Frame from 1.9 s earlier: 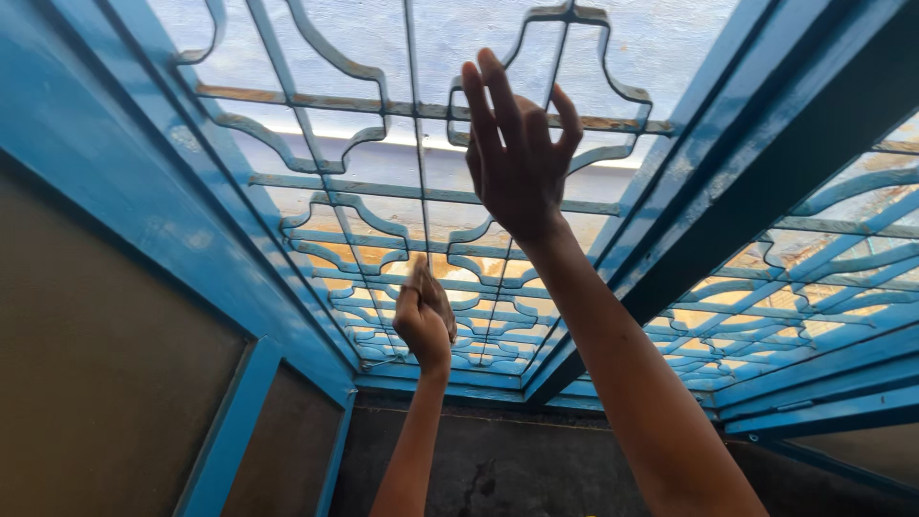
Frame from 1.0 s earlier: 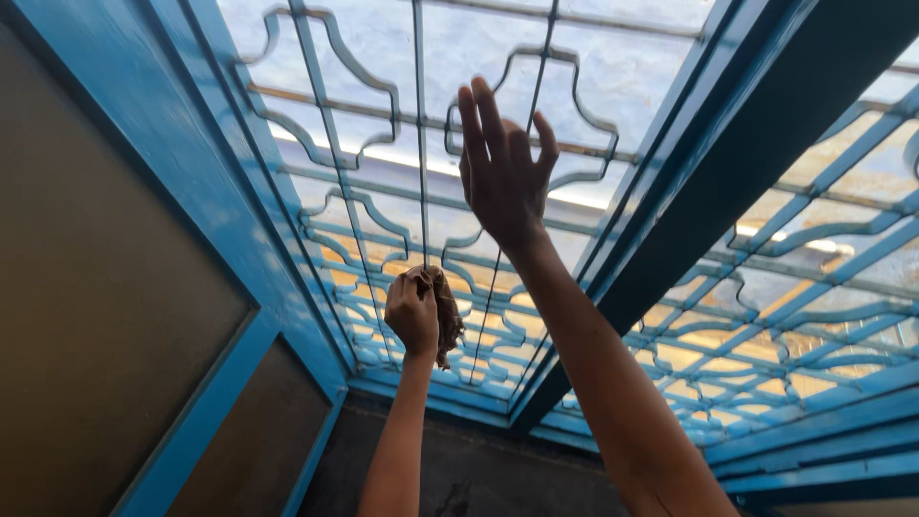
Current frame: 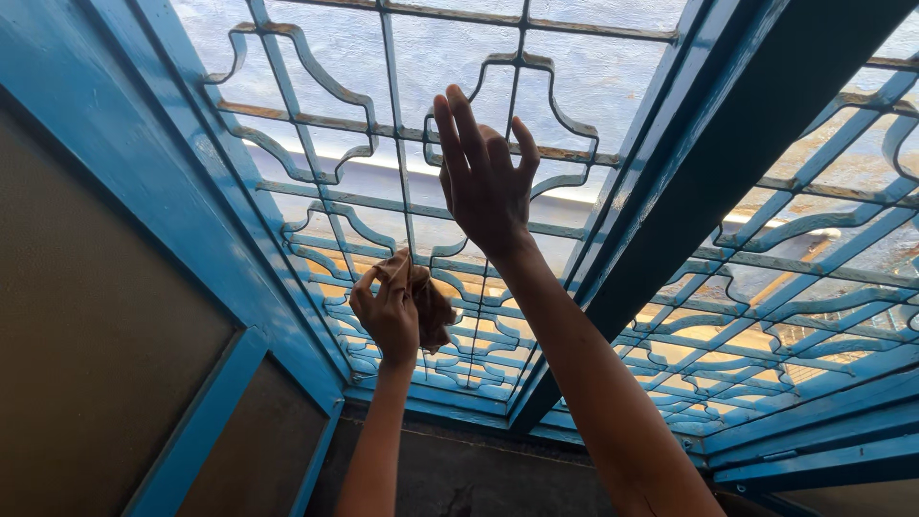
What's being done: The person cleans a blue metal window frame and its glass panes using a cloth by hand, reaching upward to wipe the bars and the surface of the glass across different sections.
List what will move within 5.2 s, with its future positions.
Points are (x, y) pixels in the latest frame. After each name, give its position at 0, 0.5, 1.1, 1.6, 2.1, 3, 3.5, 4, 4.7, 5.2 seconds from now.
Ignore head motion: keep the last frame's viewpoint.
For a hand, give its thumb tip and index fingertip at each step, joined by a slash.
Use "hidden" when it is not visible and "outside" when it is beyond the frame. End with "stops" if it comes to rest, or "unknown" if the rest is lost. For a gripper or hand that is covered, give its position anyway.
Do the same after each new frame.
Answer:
brown cleaning cloth: (427, 302) (422, 295) (445, 305) (440, 342) (480, 406) (501, 322) (530, 279) (493, 314) (481, 293) (475, 291)
left hand: (405, 281)/(402, 262) (413, 289)/(410, 275) (433, 267)/(430, 243) (426, 313)/(441, 300) (415, 150)/(377, 106) (420, 128)/(389, 118) (414, 124)/(380, 115) stops
right hand: (453, 143)/(445, 105) (457, 142)/(447, 104) (458, 142)/(451, 101) (457, 176)/(460, 128) (518, 333)/(500, 332) (510, 259)/(520, 253) (498, 273)/(511, 252) (519, 278)/(528, 258) (490, 276)/(508, 256) (465, 263)/(466, 240)

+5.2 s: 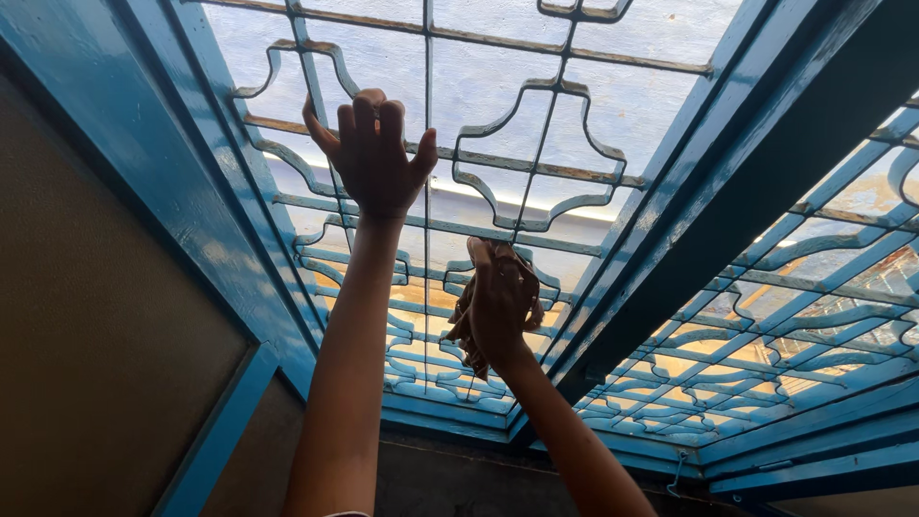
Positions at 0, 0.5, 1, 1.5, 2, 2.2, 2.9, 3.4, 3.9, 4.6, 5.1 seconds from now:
brown cleaning cloth: (485, 302) (484, 291) (466, 309) (453, 299) (442, 310) (453, 302) (491, 411) (505, 378) (518, 348) (501, 325) (498, 326)
right hand: (474, 274)/(476, 249) (444, 282)/(436, 262) (444, 299)/(432, 278) (456, 290)/(475, 271) (465, 285)/(484, 271) (476, 285)/(480, 271) (528, 395)/(506, 400) (475, 464)/(465, 446) (548, 327)/(530, 317) (520, 292)/(535, 276) (517, 268)/(531, 260)

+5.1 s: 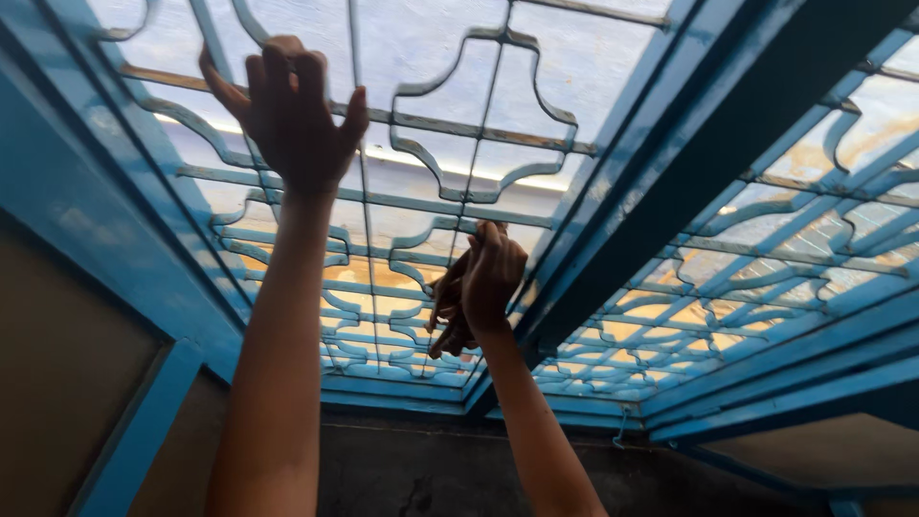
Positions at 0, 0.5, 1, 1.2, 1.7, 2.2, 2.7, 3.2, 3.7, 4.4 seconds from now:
brown cleaning cloth: (454, 299) (453, 305) (441, 320) (449, 316) (427, 275) (412, 327) (410, 327) (421, 287) (385, 331) (427, 321)
left hand: (354, 97)/(314, 74) (350, 98)/(310, 77) (350, 98)/(307, 78) (348, 87)/(302, 76) (342, 88)/(293, 79) (336, 85)/(292, 80) (337, 88)/(288, 79) (332, 88)/(287, 80) (334, 89)/(287, 80) (335, 96)/(290, 87)
right hand: (469, 239)/(482, 228) (471, 241)/(476, 228) (469, 253)/(475, 238) (476, 259)/(475, 241) (412, 266)/(421, 245) (432, 250)/(434, 247) (422, 249)/(429, 244) (405, 293)/(401, 266) (370, 284)/(387, 260) (430, 311)/(431, 283)

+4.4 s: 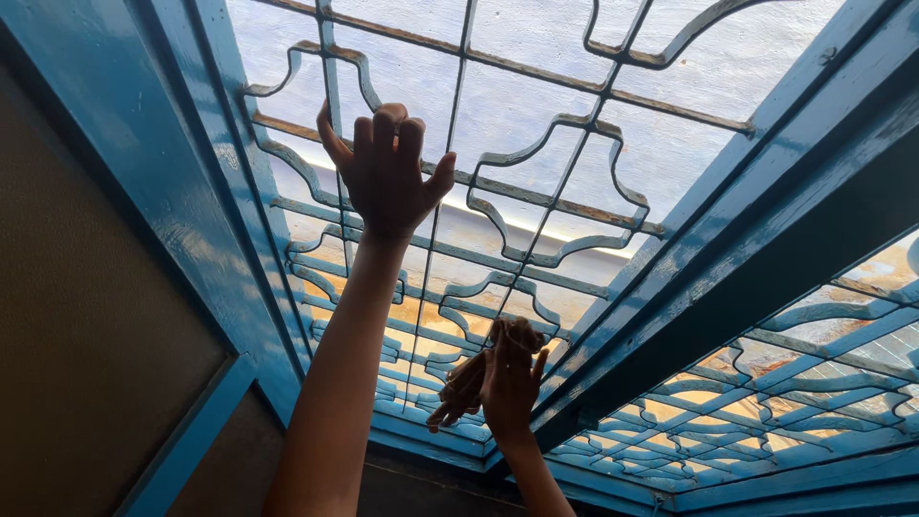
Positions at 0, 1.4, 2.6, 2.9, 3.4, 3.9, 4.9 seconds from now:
brown cleaning cloth: (481, 368) (552, 343) outside outside (476, 473) (412, 320) (466, 374)
left hand: (452, 148)/(412, 134) (454, 153)/(416, 134) (502, 456)/(484, 404) (464, 510)/(469, 495) (453, 453)/(462, 449) (440, 311)/(434, 301) (481, 371)/(466, 352)
right hand: (484, 358)/(492, 330) (513, 347)/(567, 328) (500, 469)/(491, 456) (541, 473)/(523, 468) (605, 406)/(602, 389) (775, 218)/(889, 181) (772, 228)/(893, 210)

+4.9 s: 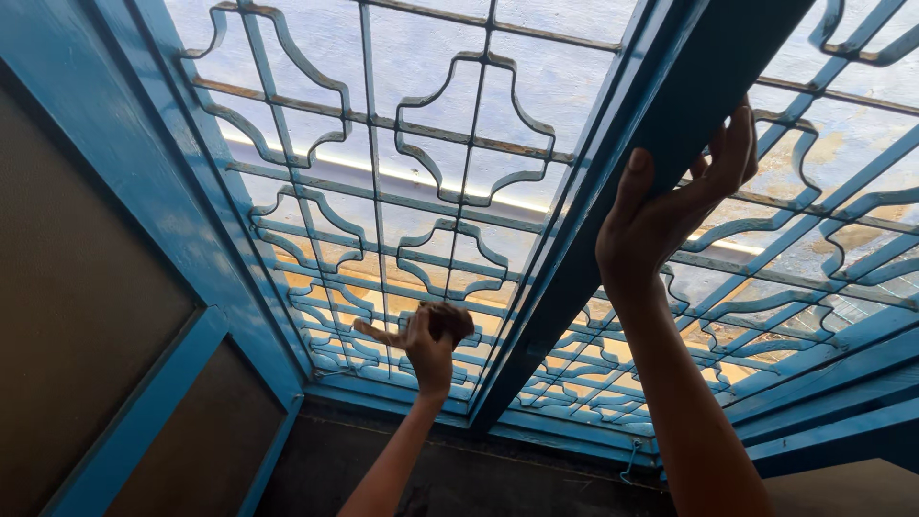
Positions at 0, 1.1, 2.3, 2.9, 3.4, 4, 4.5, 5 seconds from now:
brown cleaning cloth: (435, 325) (475, 297) (464, 293) (479, 315) (494, 304) (452, 331) (450, 324) (498, 311)
left hand: (450, 322)/(434, 305) (492, 298)/(488, 290) (475, 290)/(478, 299) (483, 319)/(483, 305) (494, 298)/(498, 289) (480, 330)/(481, 310) (482, 324)/(480, 311) (509, 332)/(521, 336)
right hand: (641, 161)/(727, 136) (655, 185)/(733, 162) (670, 198)/(686, 171) (677, 171)/(756, 148) (664, 164)/(742, 137) (664, 164)/(740, 134) stops

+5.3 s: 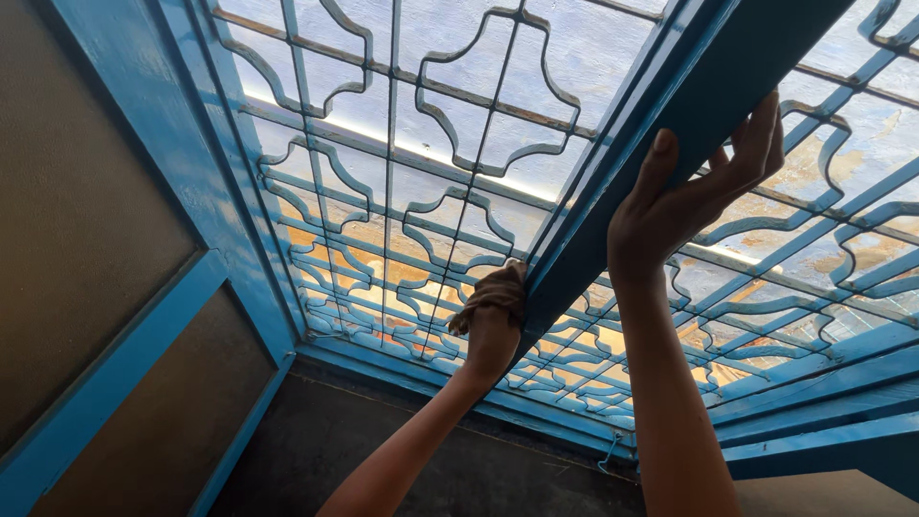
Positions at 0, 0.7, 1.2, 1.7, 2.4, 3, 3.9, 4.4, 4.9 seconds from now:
brown cleaning cloth: (490, 299) (397, 263) (426, 290) (399, 267) (410, 287) (423, 300) (420, 299) (377, 260) (380, 263)
left hand: (513, 300)/(520, 304) (410, 267)/(411, 257) (444, 295)/(448, 287) (414, 277)/(422, 259) (432, 283)/(431, 266) (444, 294)/(447, 279) (431, 296)/(440, 274) (408, 252)/(406, 252) (400, 258)/(392, 247)
right hand: (672, 146)/(758, 117) (663, 144)/(741, 124) (672, 154)/(753, 129) (681, 136)/(772, 114) (454, 298)/(459, 266) (460, 296)/(454, 269) (469, 303)/(450, 269) (461, 299)/(450, 267) (461, 298)/(448, 268)

